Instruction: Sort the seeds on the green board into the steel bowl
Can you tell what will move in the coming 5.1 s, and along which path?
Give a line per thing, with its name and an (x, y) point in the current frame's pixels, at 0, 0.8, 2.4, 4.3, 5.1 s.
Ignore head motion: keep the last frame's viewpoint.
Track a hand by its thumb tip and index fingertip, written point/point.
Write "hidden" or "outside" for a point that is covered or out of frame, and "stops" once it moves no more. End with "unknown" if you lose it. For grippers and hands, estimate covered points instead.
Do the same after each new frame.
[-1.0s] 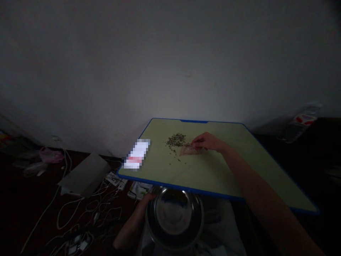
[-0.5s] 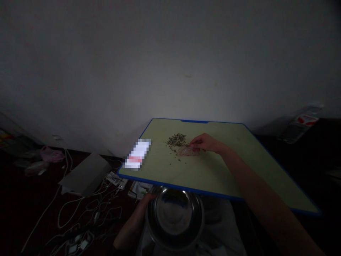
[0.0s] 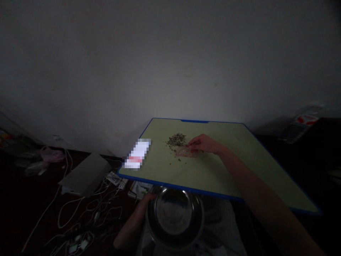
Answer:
clear pink plastic protractor: (185, 151) (180, 158) (184, 172) (180, 149) (179, 149)
right hand: (189, 148)/(188, 149) (185, 154)/(184, 155) (190, 168)/(186, 170) (187, 146)/(185, 148) (184, 146)/(182, 147)

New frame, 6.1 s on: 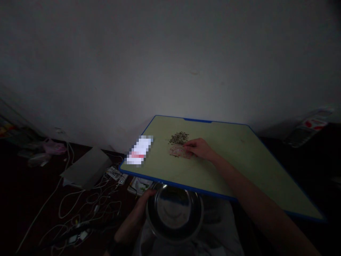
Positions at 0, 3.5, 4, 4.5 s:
clear pink plastic protractor: (180, 151) (187, 150) (193, 147) (196, 144)
right hand: (186, 148)/(183, 150) (192, 147)/(190, 148) (198, 143)/(196, 145) (199, 141)/(197, 143)

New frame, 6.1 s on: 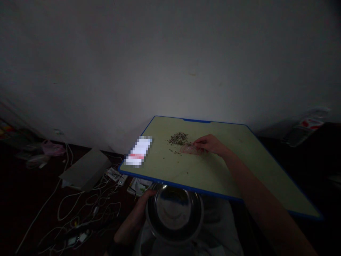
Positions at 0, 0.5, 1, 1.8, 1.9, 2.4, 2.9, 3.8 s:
clear pink plastic protractor: (190, 149) (189, 149) (184, 150) (182, 151) (183, 151) (184, 154) (181, 155) (177, 154)
right hand: (195, 145)/(193, 147) (193, 146)/(192, 148) (190, 147)/(187, 149) (189, 148)/(186, 150) (189, 149)/(186, 150) (188, 150)/(185, 152) (187, 152)/(186, 153) (183, 152)/(181, 154)

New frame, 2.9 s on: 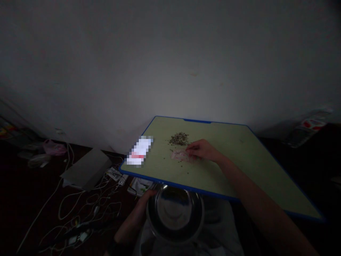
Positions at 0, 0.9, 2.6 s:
clear pink plastic protractor: (182, 155) (177, 154) (168, 155)
right hand: (187, 153)/(186, 153) (184, 152)/(182, 154) (175, 153)/(173, 153)

